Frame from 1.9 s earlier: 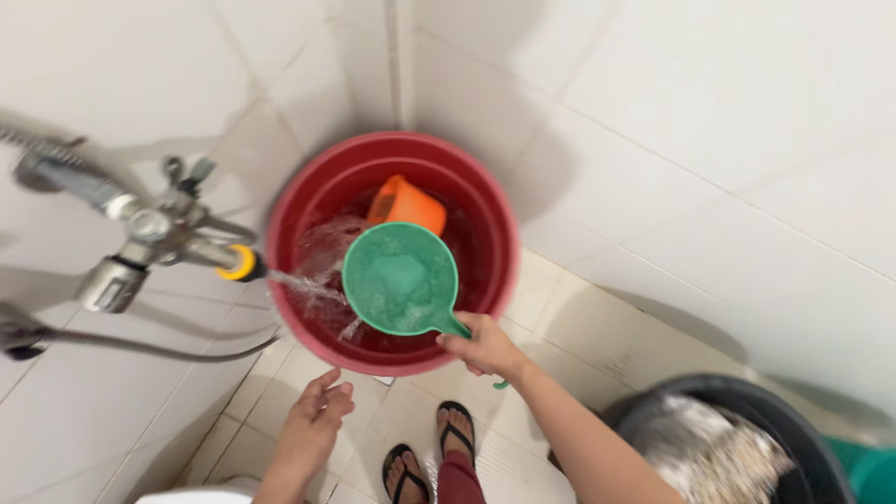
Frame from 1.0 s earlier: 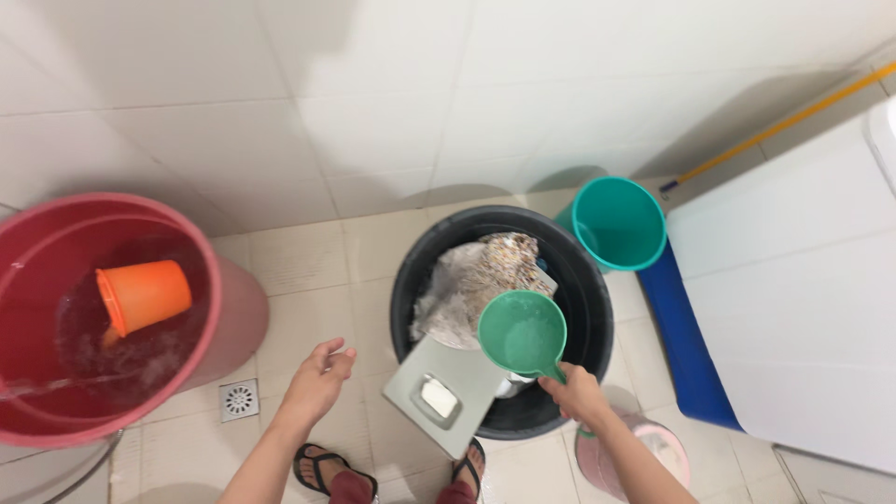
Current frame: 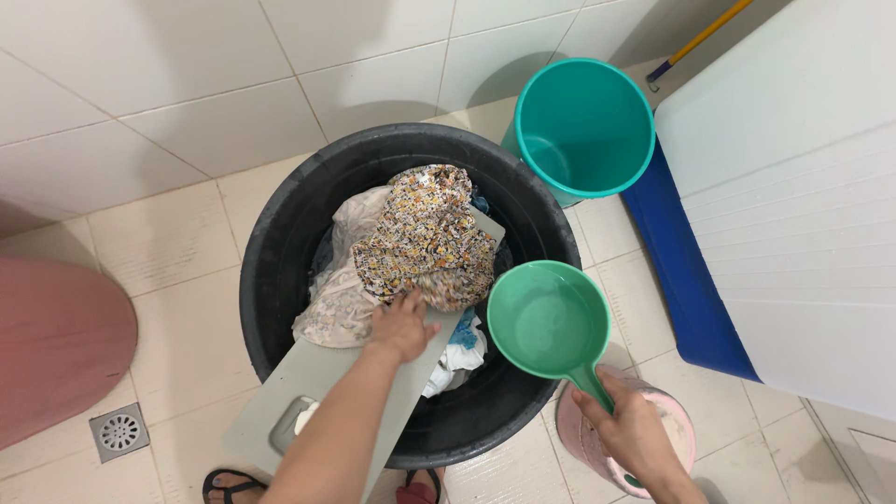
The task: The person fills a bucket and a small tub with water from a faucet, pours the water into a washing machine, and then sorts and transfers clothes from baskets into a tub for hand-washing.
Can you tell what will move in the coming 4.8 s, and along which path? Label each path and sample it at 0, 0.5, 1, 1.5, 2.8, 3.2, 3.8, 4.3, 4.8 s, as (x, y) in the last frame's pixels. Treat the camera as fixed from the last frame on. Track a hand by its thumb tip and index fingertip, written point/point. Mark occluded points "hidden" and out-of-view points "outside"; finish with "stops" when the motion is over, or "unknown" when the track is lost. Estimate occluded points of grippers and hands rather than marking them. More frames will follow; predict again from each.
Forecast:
green water dipper: (549, 319) (595, 327) (571, 273) (166, 221) outside outside (110, 288) (432, 238) (499, 117)
multicolored floral garment: (426, 241) (376, 209) (351, 217) stops
beige garment: (340, 284) (346, 280) (285, 285) stops
left hand: (438, 324)/(422, 297) (304, 227)/(291, 235) (293, 283)/(292, 290) outside outside outside outside (32, 378)/(75, 366) (82, 356)/(113, 348)
right hand: (574, 394)/(585, 373) (638, 415)/(646, 366) (613, 371)/(628, 343) (238, 327)/(252, 326) (54, 368)/(70, 355) outside (176, 381)/(200, 362) (457, 304)/(474, 294) (524, 225)/(552, 155)

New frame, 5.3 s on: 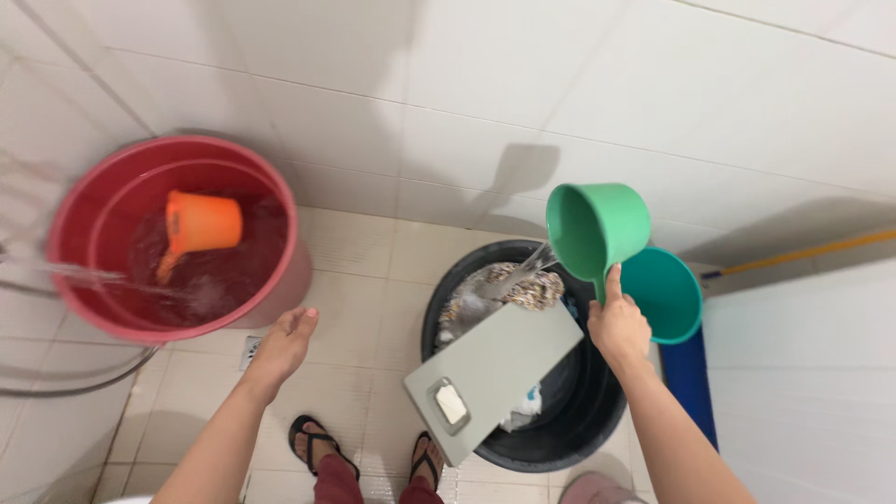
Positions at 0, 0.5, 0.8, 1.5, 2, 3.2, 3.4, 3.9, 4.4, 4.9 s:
green water dipper: (596, 230) (315, 227) (232, 253) (273, 268) (177, 265) (545, 322) (570, 341) (602, 414) (650, 374) (460, 259)
left hand: (312, 310)/(302, 310) (123, 360)/(134, 363) (80, 372)/(99, 376) (135, 365)/(142, 371) (115, 367)/(124, 370) (345, 316)/(339, 313) (390, 325)/(383, 321) (457, 353)/(447, 352) (427, 341)/(418, 340) (232, 336)/(238, 341)
right hand: (594, 302)/(620, 257) (340, 274)/(344, 288) (273, 289)/(284, 280) (289, 291)/(303, 284) (230, 295)/(236, 295) (553, 364)/(563, 375) (575, 385)/(572, 390) (612, 467)/(621, 439) (650, 457)/(663, 410) (471, 306)/(468, 313)

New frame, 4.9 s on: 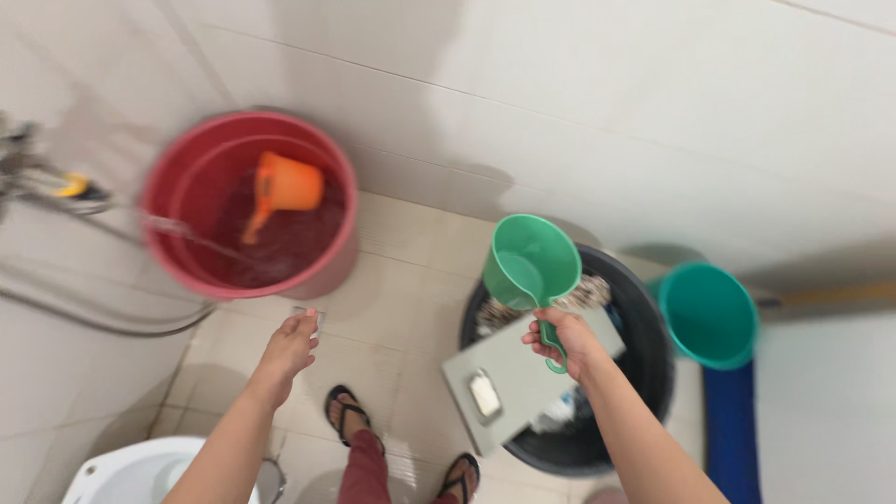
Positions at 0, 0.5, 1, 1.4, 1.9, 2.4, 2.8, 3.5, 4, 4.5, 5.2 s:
green water dipper: (532, 262) (307, 218) (343, 224) (316, 249) (254, 229) (429, 246) (575, 298) (665, 278) (666, 228) (413, 200) (331, 228)
left hand: (310, 312)/(311, 318) (182, 305)/(193, 313) (204, 312)/(210, 324) (216, 324)/(223, 331) (201, 314)/(211, 319) (279, 270)/(288, 278) (376, 265)/(376, 270) (438, 294)/(429, 297) (404, 295)/(399, 297) (262, 301)/(266, 307) (213, 303)/(217, 313)
right hand: (540, 310)/(535, 318) (347, 265)/(350, 243) (369, 255)/(363, 226) (339, 260)/(348, 258) (296, 254)/(299, 259) (459, 301)/(454, 293) (589, 349)/(603, 338) (673, 345)/(692, 311) (673, 296)/(698, 261) (446, 259)/(447, 232) (352, 255)/(348, 230)

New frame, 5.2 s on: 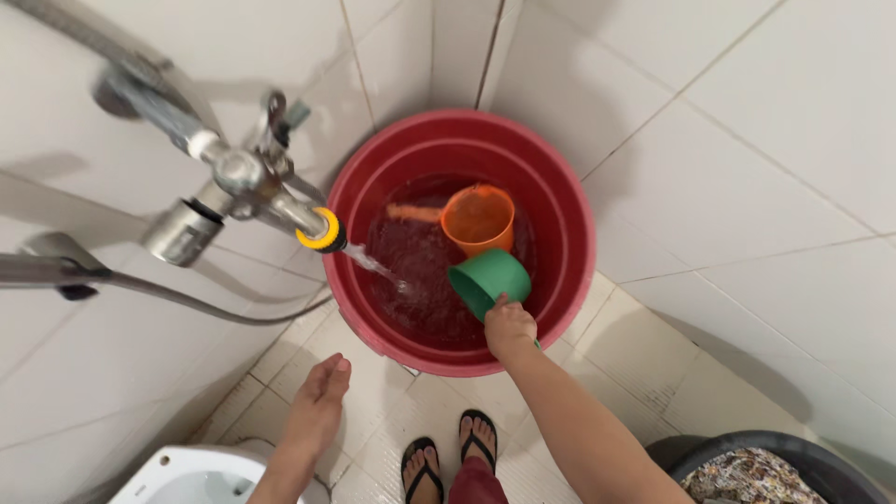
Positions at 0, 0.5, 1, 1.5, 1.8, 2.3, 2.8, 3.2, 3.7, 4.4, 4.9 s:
green water dipper: (489, 283) (431, 288) (442, 293) (654, 450) (668, 496) (684, 456) (652, 390) (544, 317) (432, 307) (444, 274) (444, 274)
metal faucet handle: (270, 123) (270, 123) (270, 123) (270, 123) (270, 123) (270, 123) (270, 123) (270, 123) (270, 123) (253, 152) (265, 143)
left hand: (345, 367)/(339, 363) (351, 367)/(347, 363) (356, 385)/(353, 371) (503, 405)/(487, 385) (549, 442)/(523, 412) (601, 503)/(565, 465) outside/(486, 495) outside outside outside outside
right hand: (502, 329)/(507, 292) (461, 324)/(465, 304) (508, 390)/(512, 349) outside outside outside outside (602, 424)/(591, 422) (410, 333)/(448, 281) (315, 199)/(313, 151) (305, 196)/(331, 149)

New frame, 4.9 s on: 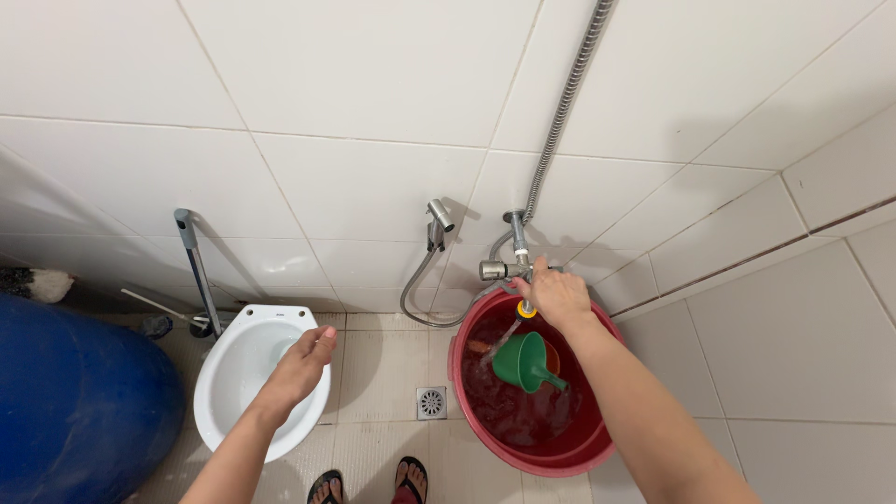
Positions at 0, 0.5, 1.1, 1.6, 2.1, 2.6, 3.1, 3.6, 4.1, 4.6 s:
metal faucet handle: (543, 269) (541, 268) (545, 269) (563, 295) hidden hidden hidden hidden hidden hidden
left hand: (332, 333)/(329, 333) (327, 340)/(321, 339) (316, 346)/(310, 345) (241, 427)/(240, 427) outside outside outside outside outside outside
right hand: (515, 282)/(544, 275) (516, 277)/(545, 278) (520, 274)/(550, 278) (454, 289)/(464, 252) (272, 450)/(276, 413) outside outside outside outside outside

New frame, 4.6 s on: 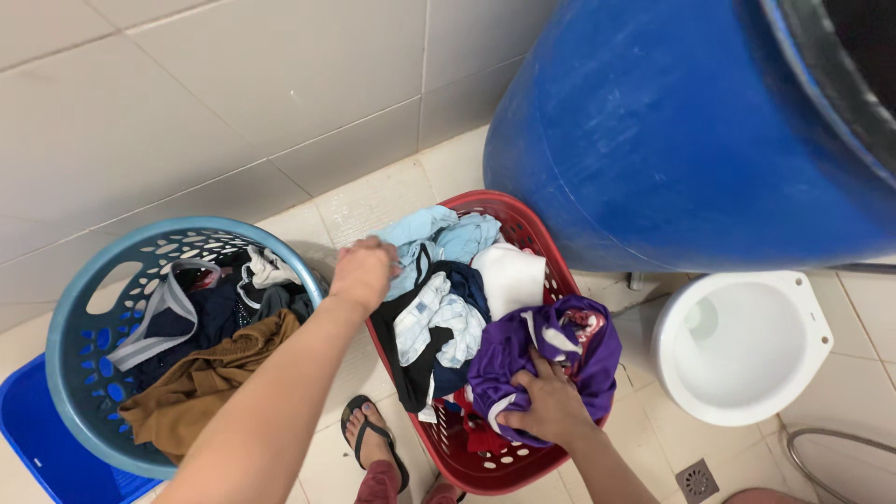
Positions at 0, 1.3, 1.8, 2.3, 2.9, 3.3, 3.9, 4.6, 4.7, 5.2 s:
purple and white jersey: (543, 364) (564, 396) stops
light blue shirt: (431, 238) (585, 327) (680, 352) outside outside outside stops
pale blue-white patterned garment: (438, 322) (438, 322) (438, 322) (438, 322) (438, 322) (438, 322) (438, 322) (482, 329) (492, 337) outside
left hand: (390, 272)/(392, 261) (601, 448)/(547, 292) outside outside outside outside (450, 425)/(447, 404) (425, 368)/(427, 352) (429, 370)/(431, 348) outside/(638, 478)
right hand: (505, 423)/(515, 382) outside outside/(869, 443) outside outside outside outside/(621, 485) (463, 347)/(463, 345) (509, 349)/(502, 347) outside

